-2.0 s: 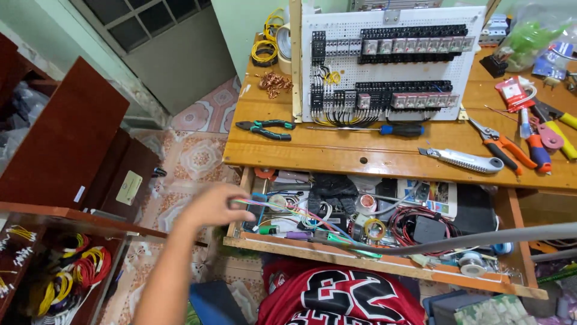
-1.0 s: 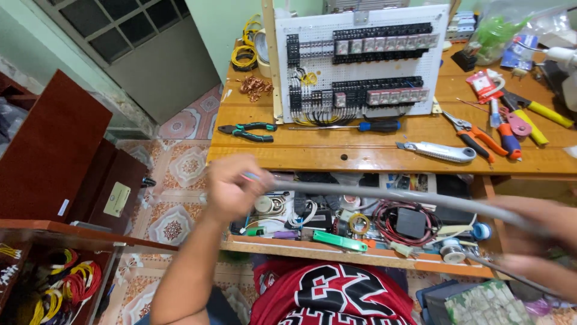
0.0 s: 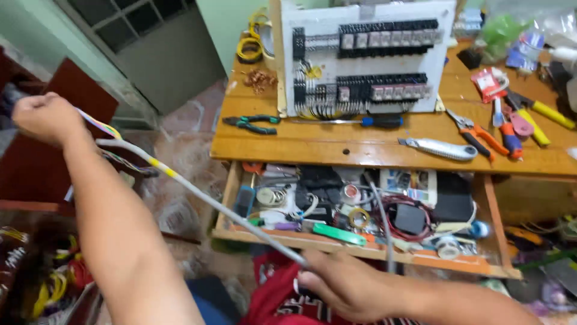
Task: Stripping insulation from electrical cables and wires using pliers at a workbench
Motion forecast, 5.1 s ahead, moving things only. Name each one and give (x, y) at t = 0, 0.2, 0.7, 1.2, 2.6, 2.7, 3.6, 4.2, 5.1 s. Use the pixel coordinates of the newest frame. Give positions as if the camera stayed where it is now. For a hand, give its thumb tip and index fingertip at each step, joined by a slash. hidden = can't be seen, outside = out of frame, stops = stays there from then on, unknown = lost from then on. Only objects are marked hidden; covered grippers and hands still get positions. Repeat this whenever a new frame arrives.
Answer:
grey cable sheath: (248, 226) (288, 297) hidden hidden hidden hidden hidden hidden hidden
bundle of multicoloured wires: (97, 125) (92, 138) (143, 153) (145, 199) (211, 236) (209, 238) (249, 187) (409, 138) (381, 185)
left hand: (51, 111)/(55, 111) (24, 147)/(31, 147) (113, 114)/(116, 123) (123, 167)/(125, 164) (189, 211)/(198, 213) (189, 215)/(197, 217) (241, 176)/(228, 157) (299, 177)/(304, 169) (257, 181)/(256, 182)
right hand: (307, 279)/(314, 281) (373, 303)/(384, 315) unknown

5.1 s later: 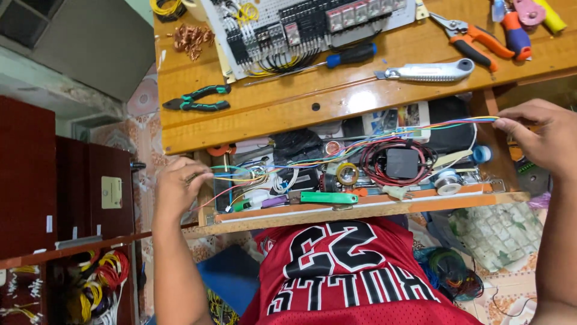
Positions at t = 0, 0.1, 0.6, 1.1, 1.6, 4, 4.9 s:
bundle of multicoloured wires: (352, 149) (357, 150) (344, 131) (334, 147) (247, 171) (331, 135) (335, 138)
single yellow wire: hidden hidden (486, 88) (386, 111) (378, 102) hidden (317, 149)
left hand: (211, 173)/(210, 174) (219, 175)/(216, 169) (304, 157)/(303, 141) (389, 111)/(403, 82) (346, 73)/(353, 82) unknown
right hand: (496, 120)/(498, 116) (505, 116)/(505, 110) (516, 79)/(518, 76) (404, 122)/(395, 110) (381, 118)/(377, 109) (374, 148)/(367, 120) (364, 86)/(370, 83)

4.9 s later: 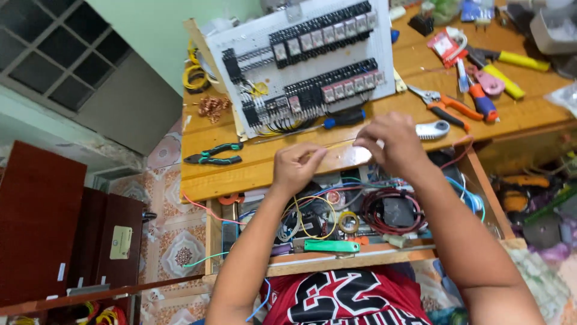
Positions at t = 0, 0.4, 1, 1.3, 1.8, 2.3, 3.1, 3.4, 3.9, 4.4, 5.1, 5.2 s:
single yellow wire: (316, 198) (316, 201) (305, 201) (269, 202) (271, 203) (297, 203) (285, 210) (284, 211) (297, 204) (308, 202) stops
white utility knife: (427, 131) (427, 131) (427, 131) (427, 131) (427, 131) (427, 131) (391, 120) (345, 153) (326, 166) stops
left hand: (326, 153)/(326, 154) (319, 153)/(317, 155) (322, 161)/(323, 160) (319, 160)/(319, 159) (317, 160)/(314, 158) (320, 163)/(320, 162) (282, 144)/(286, 141) (287, 147)/(291, 144) (307, 155)/(308, 153) (310, 156)/(312, 157) stops
right hand: (354, 143)/(359, 141) (362, 137)/(360, 135) (347, 155)/(340, 155) (338, 155)/(334, 153) (336, 157)/(331, 147) (330, 158)/(322, 147) (383, 129)/(385, 114) (341, 154)/(334, 144) (319, 170)/(311, 149) (318, 170)/(314, 150) (320, 173)/(317, 152) (320, 173)/(318, 154)

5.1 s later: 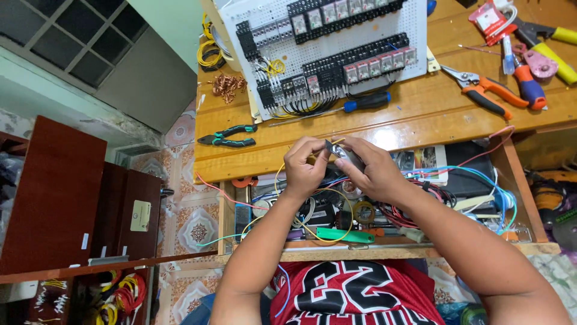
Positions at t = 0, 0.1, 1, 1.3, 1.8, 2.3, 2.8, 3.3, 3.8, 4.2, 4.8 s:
single yellow wire: (323, 190) (320, 190) (302, 199) (303, 198) (330, 194) (331, 193) (305, 197) (290, 203) (292, 207) (293, 208) (301, 207)
white utility knife: (348, 157) (346, 157) (332, 160) (339, 162) (350, 162) (351, 164) (308, 158) (280, 158) (288, 161) (292, 156) (322, 169)
left hand: (329, 146)/(328, 147) (329, 146)/(327, 147) (319, 147)/(324, 144) (321, 148)/(328, 147) (325, 150)/(333, 148) (321, 150)/(328, 157) (293, 142)/(305, 151) (275, 136)/(289, 149) (284, 136)/(291, 136) (284, 136)/(287, 135) (313, 144)/(324, 152)
right hand: (337, 162)/(336, 140) (338, 162)/(337, 141) (334, 161)/(326, 143) (337, 161)/(331, 139) (338, 166)/(334, 144) (337, 168)/(331, 146) (313, 160)/(302, 140) (296, 156)/(283, 137) (295, 157)/(289, 139) (300, 154)/(294, 135) (327, 167)/(317, 149)

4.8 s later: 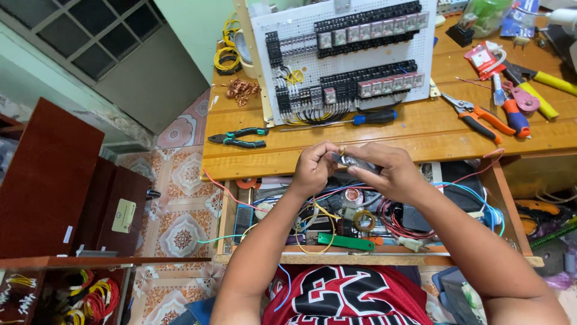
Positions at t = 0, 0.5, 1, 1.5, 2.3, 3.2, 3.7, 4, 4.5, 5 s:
white utility knife: (357, 163) (388, 153) (415, 138) stops
orange-handled stripping pliers: (475, 116) (475, 116) (475, 116) (475, 116) (475, 116) (508, 76) (390, 122) (373, 148) (377, 152) (376, 155)
left hand: (332, 148)/(341, 157) (319, 138)/(325, 141) (332, 145)/(334, 141) (345, 157)/(345, 159) (346, 163)/(347, 164) (323, 140)/(329, 138) (326, 121)/(327, 114) (350, 130)/(351, 127) (363, 131)/(366, 135) (368, 146)/(345, 158)
right hand: (349, 169)/(341, 150) (384, 159)/(381, 140) (370, 150)/(372, 125) (349, 147)/(346, 154) (381, 147)/(382, 151) (497, 88)/(494, 89) (377, 137)/(376, 95) (362, 156)/(354, 140) (366, 158)/(359, 133) (364, 164)/(359, 144)

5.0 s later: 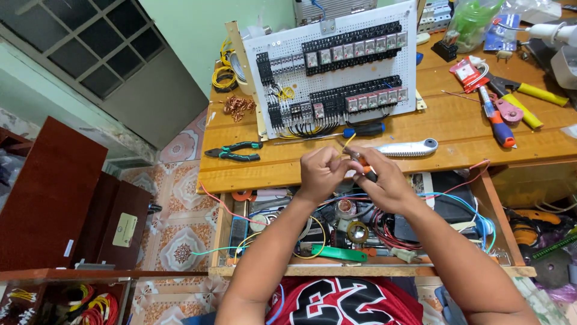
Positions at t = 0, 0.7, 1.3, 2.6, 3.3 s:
single yellow wire: (314, 217) (312, 209) (307, 209) (303, 207) (301, 195)
orange-handled stripping pliers: (364, 167) (353, 173) (340, 187) (355, 169) (356, 163)
left hand: (355, 158)/(334, 170) (331, 135)/(333, 129) (325, 146)/(329, 152) (324, 163)/(323, 144) (179, 116)/(177, 118)
right hand: (353, 176)/(348, 157) (350, 186)/(342, 177) (339, 204)/(326, 191) (346, 175)/(332, 164) (347, 172)/(333, 158)

